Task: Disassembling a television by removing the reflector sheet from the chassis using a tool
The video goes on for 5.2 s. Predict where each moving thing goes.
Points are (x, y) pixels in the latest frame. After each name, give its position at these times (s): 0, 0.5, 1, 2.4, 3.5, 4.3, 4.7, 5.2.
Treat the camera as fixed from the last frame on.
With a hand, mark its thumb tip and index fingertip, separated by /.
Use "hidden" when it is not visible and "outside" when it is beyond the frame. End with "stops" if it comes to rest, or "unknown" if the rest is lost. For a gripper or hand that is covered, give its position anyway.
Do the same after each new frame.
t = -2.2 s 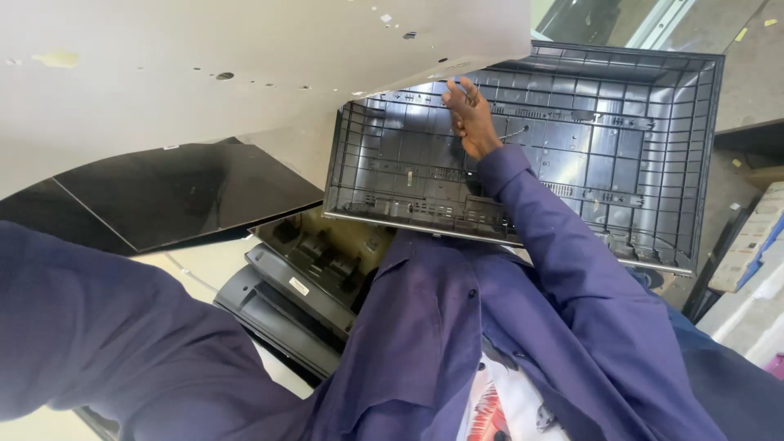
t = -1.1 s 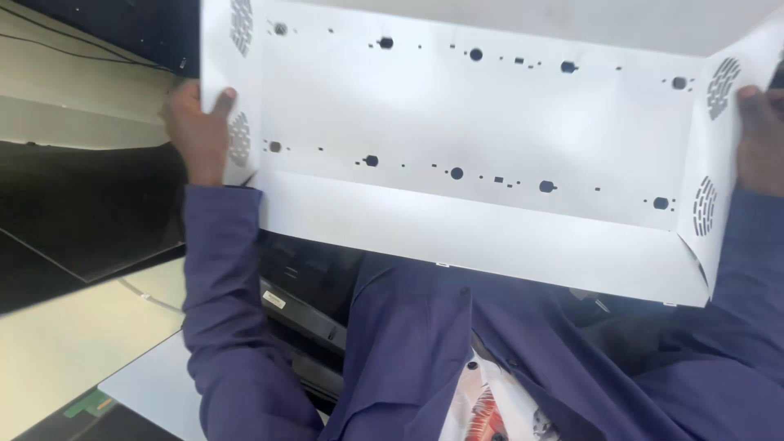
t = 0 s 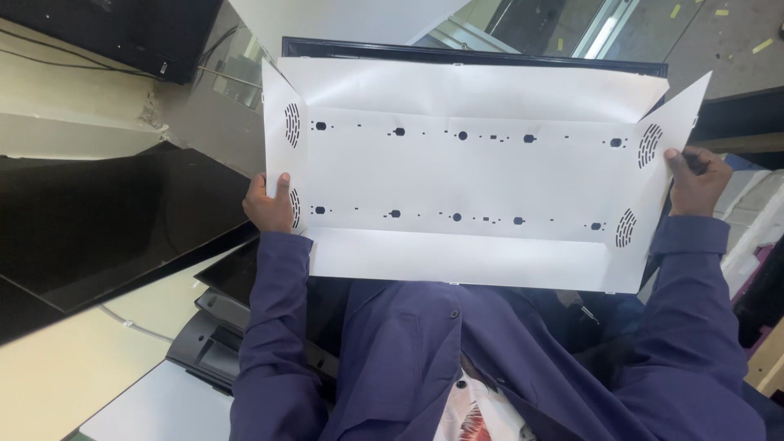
left hand: (285, 175)/(277, 180) (301, 173)/(288, 176) (290, 173)/(286, 176) (292, 174)/(286, 179) (296, 169)/(287, 171) (291, 190)/(276, 180) (284, 192)/(282, 193) (284, 192)/(282, 195)
right hand: (668, 147)/(675, 147) (667, 149)/(674, 156) (668, 152)/(671, 155) (673, 153)/(678, 156) (673, 154)/(677, 157) (661, 157)/(663, 157) (676, 161)/(675, 165) (677, 165)/(677, 166)

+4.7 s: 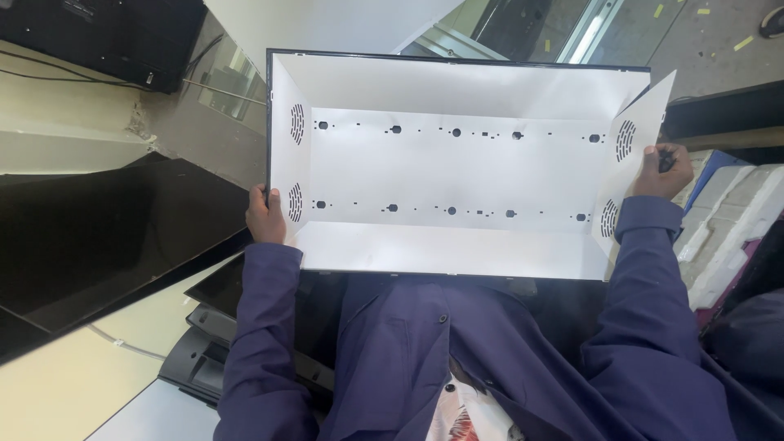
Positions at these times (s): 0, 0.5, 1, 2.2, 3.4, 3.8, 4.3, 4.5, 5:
white perforated reflector sheet: (454, 169) (455, 169) (454, 169) (452, 160) (448, 160) (450, 155) (451, 156) (449, 153) (441, 154)
black plastic TV chassis: (454, 169) (455, 169) (454, 169) (452, 160) (448, 160) (450, 155) (451, 156) (449, 153) (437, 161)
small black-handled metal tool: (665, 160) (664, 160) (659, 152) (470, 51) (461, 58) (464, 53) (465, 55) (466, 55) (590, 103)
left hand: (272, 191)/(271, 192) (272, 191)/(271, 194) (275, 189)/(271, 204) (285, 187)/(284, 191) (273, 118)/(252, 97) (297, 47)/(292, 48) (299, 55)/(293, 50) (301, 49)/(292, 48) (300, 47)/(290, 43)
right hand: (652, 147)/(652, 150) (654, 150)/(653, 151) (641, 142)/(643, 145) (457, 60)/(459, 61) (450, 62)/(456, 56) (453, 56)/(457, 55) (453, 57)/(456, 54) (457, 58)/(456, 38) (587, 102)/(607, 68)

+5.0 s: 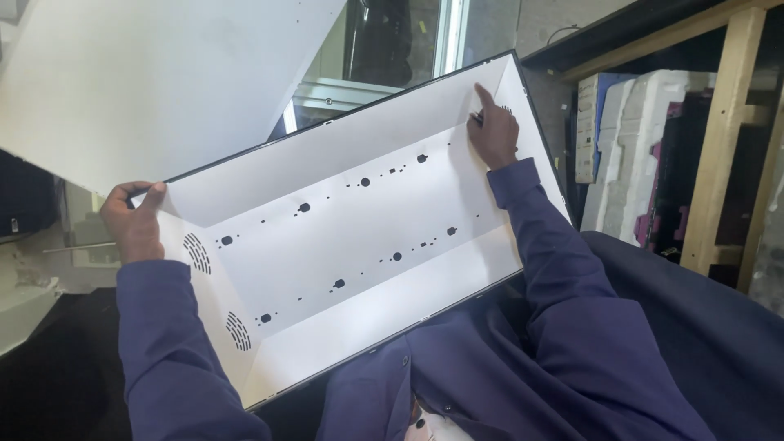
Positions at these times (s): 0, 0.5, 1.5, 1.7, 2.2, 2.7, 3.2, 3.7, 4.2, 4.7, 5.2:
white perforated reflector sheet: (361, 227) (365, 225) (381, 266) (376, 264) (374, 254) (367, 259) (372, 252) (386, 258) stops
black plastic TV chassis: (361, 227) (363, 226) (386, 271) (380, 268) (377, 257) (371, 261) (375, 254) (389, 263) stops
small black-handled metal tool: (477, 119) (486, 106) (425, 296) (406, 319) (400, 327) (352, 366) (374, 334) (456, 296) (440, 303) stops
left hand: (164, 185)/(149, 188) (163, 186)/(150, 188) (258, 389)/(271, 387) (244, 403)/(270, 401) (264, 388)/(274, 383) (278, 373)/(276, 366) (279, 372)/(276, 365) (271, 379)/(271, 373) (300, 366)/(298, 361) (318, 357)/(319, 354) (317, 355)/(318, 352)
right hand: (474, 119)/(477, 83) (488, 110)/(492, 62) (413, 305)/(405, 295) (396, 330)/(393, 315) (389, 336)/(384, 321) (350, 370)/(344, 357) (367, 343)/(358, 328) (439, 307)/(444, 295) (426, 314)/(429, 303) (426, 313)/(427, 299) (427, 311)/(423, 299)

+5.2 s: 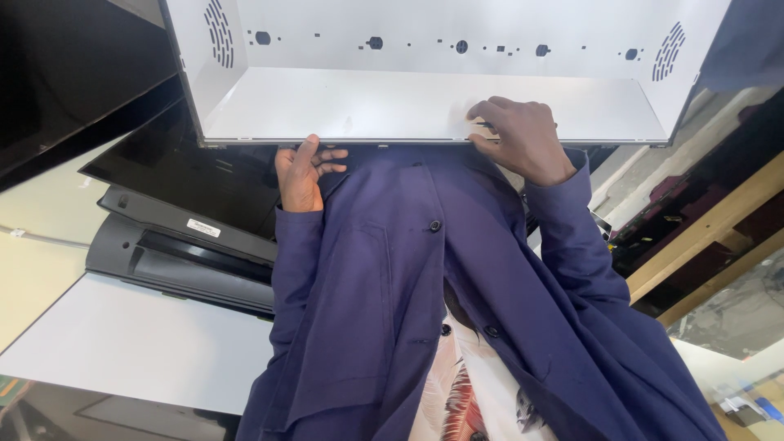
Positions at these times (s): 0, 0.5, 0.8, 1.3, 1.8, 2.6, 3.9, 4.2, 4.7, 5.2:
white perforated reflector sheet: (453, 37) (453, 34) (452, 35) (452, 34) (451, 35) (451, 38) (450, 37) (455, 32) outside outside
black plastic TV chassis: (453, 47) (453, 44) (452, 45) (452, 44) (452, 45) (452, 48) (451, 46) (453, 42) (470, 7) outside
small black-handled metal tool: (488, 127) (482, 138) (478, 138) (479, 144) (475, 150) (476, 150) (480, 144) (479, 143) (600, 152) (632, 158)
right hand: (471, 136)/(473, 120) (469, 141)/(471, 133) (466, 143)/(470, 136) (463, 145)/(468, 139) (465, 146)/(461, 145) (468, 144)/(458, 145) (461, 136)/(461, 134) (461, 136)/(464, 132) (591, 133)/(590, 129) (622, 140)/(615, 146)

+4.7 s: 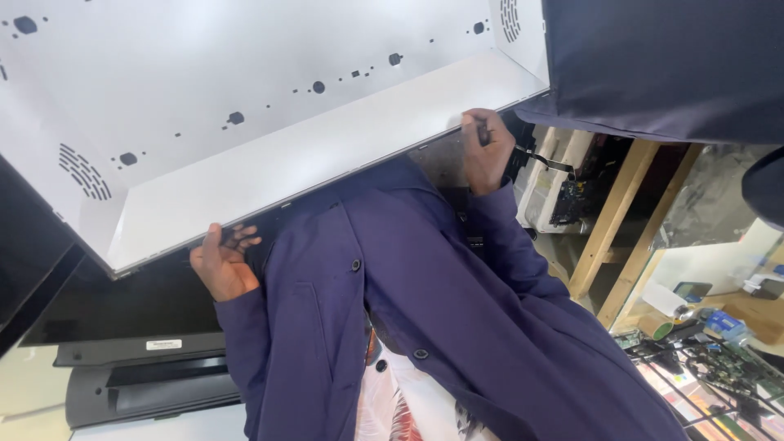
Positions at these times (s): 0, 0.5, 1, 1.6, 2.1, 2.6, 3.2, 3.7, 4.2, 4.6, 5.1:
white perforated reflector sheet: (282, 61) (293, 46) (297, 39) (317, 58) (306, 63) (308, 63) (303, 60) (297, 60) (304, 56) (298, 44) (298, 44)
black plastic TV chassis: (282, 71) (292, 53) (298, 47) (316, 69) (306, 73) (308, 73) (304, 71) (298, 71) (306, 66) (301, 52) (301, 52)
small black-handled metal tool: (483, 132) (525, 120) (523, 117) (545, 124) (541, 117) (538, 116) (535, 120) (537, 121) (547, 131) (531, 148) (480, 172)
left hand: (216, 225)/(231, 233) (219, 220)/(230, 226) (213, 228)/(218, 242) (349, 192)/(340, 189) (505, 121)/(504, 114) (507, 121)/(511, 111) (504, 116)/(524, 105) (504, 115)/(524, 106) (533, 122)/(519, 123) (491, 141)/(480, 143) (329, 182)/(346, 194)
right hand: (468, 119)/(465, 116) (509, 108)/(505, 115) (499, 108)/(499, 123) (530, 114)/(529, 112) (537, 114)/(539, 111) (536, 115)/(538, 111) (531, 117)/(532, 116) (532, 116)/(531, 118) (542, 128)/(546, 123) (519, 142)/(518, 137) (462, 174)/(460, 167)

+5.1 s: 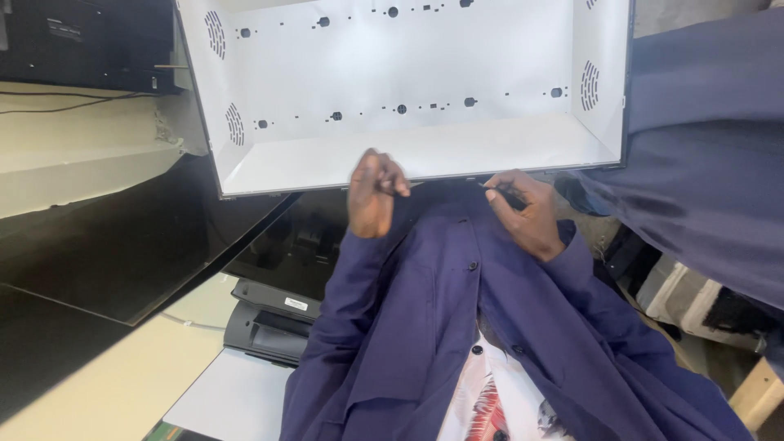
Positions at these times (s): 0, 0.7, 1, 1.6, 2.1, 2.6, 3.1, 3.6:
white perforated reflector sheet: (398, 64) (398, 64) (390, 62) (392, 67) (383, 73) (397, 86) (387, 76) (393, 82)
small black-handled metal tool: (502, 194) (468, 204) (470, 207) (469, 147) outside hidden hidden hidden
left hand: (370, 158)/(381, 173) (265, 202)/(247, 203) (289, 186)/(298, 190) (289, 192)/(297, 199) (269, 187)/(279, 197) (276, 188)/(286, 199) (194, 140)/(214, 150) outside
right hand: (486, 190)/(485, 184) (458, 205)/(459, 198) (460, 208)/(459, 199) (456, 148)/(451, 139) outside outside outside outside

